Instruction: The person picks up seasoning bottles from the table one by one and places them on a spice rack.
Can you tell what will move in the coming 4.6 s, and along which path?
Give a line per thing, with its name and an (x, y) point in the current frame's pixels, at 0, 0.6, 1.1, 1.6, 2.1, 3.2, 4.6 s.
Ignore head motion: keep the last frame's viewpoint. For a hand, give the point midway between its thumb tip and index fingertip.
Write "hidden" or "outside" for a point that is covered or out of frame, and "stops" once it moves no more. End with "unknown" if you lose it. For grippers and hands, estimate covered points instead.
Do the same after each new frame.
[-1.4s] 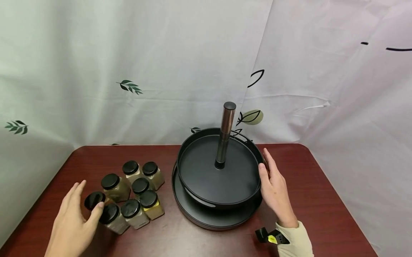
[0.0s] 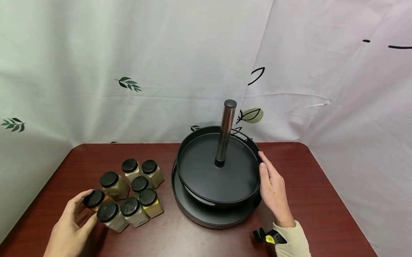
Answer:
orange spice jar with black lid: (98, 201) (99, 201) (97, 201) (86, 199) (75, 191) (115, 157) (180, 138)
left hand: (88, 202) (87, 201) (89, 203) (76, 199) (61, 190) (104, 154) (176, 135)

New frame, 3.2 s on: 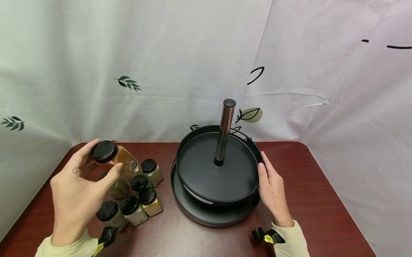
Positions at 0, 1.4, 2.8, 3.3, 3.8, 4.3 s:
orange spice jar with black lid: (115, 156) (179, 138) (187, 143) stops
left hand: (104, 153) (175, 134) (186, 137) (176, 137) (145, 141) (117, 160)

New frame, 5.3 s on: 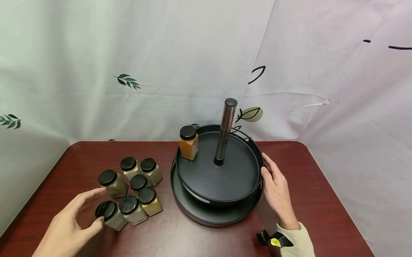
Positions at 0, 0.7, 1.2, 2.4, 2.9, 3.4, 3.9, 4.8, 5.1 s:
pale spice jar with black lid: (112, 216) (113, 215) (112, 215) (101, 213) (97, 206) (97, 195) (112, 181) (157, 160) (171, 157)
left hand: (99, 206) (107, 216) (110, 217) (97, 213) (90, 206) (91, 196) (106, 184) (153, 161) (165, 158)

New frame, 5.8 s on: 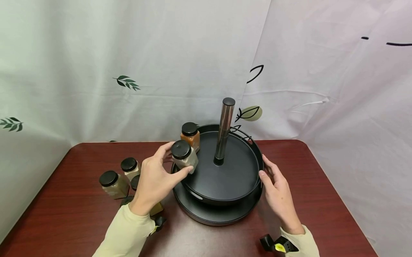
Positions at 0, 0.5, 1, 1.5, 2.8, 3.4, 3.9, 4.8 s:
pale spice jar with black lid: (185, 156) (186, 157) (186, 157) (186, 157) (188, 142) stops
pale spice jar with black lid: (127, 201) (127, 201) (127, 201) (127, 201) (127, 201) (127, 201) (133, 209) (133, 208)
left hand: (181, 157) (182, 158) (183, 158) (184, 158) (134, 178) (126, 199) (134, 204) (128, 208)

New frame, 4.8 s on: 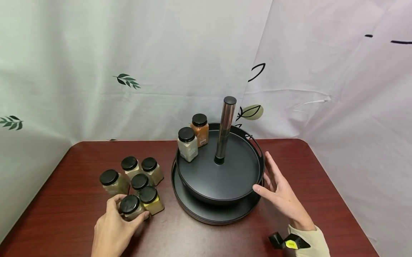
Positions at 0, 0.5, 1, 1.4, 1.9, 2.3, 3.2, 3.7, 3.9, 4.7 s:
pale spice jar with black lid: (133, 208) (131, 210) (126, 209) (122, 204) (121, 194) (125, 187) (159, 161) (178, 157) (185, 158) (188, 160)
left hand: (128, 208) (127, 210) (124, 207) (119, 203) (117, 195) (121, 187) (158, 160) (178, 155) (185, 156) (188, 159)

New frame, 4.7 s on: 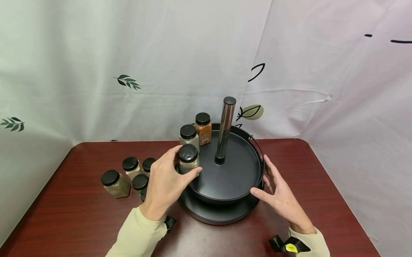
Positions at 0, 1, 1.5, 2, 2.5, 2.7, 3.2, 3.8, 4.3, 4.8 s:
left hand: (189, 159) (186, 160) (175, 162) (151, 169) (121, 173) (115, 175) (106, 178) (108, 183) (110, 185) (111, 185)

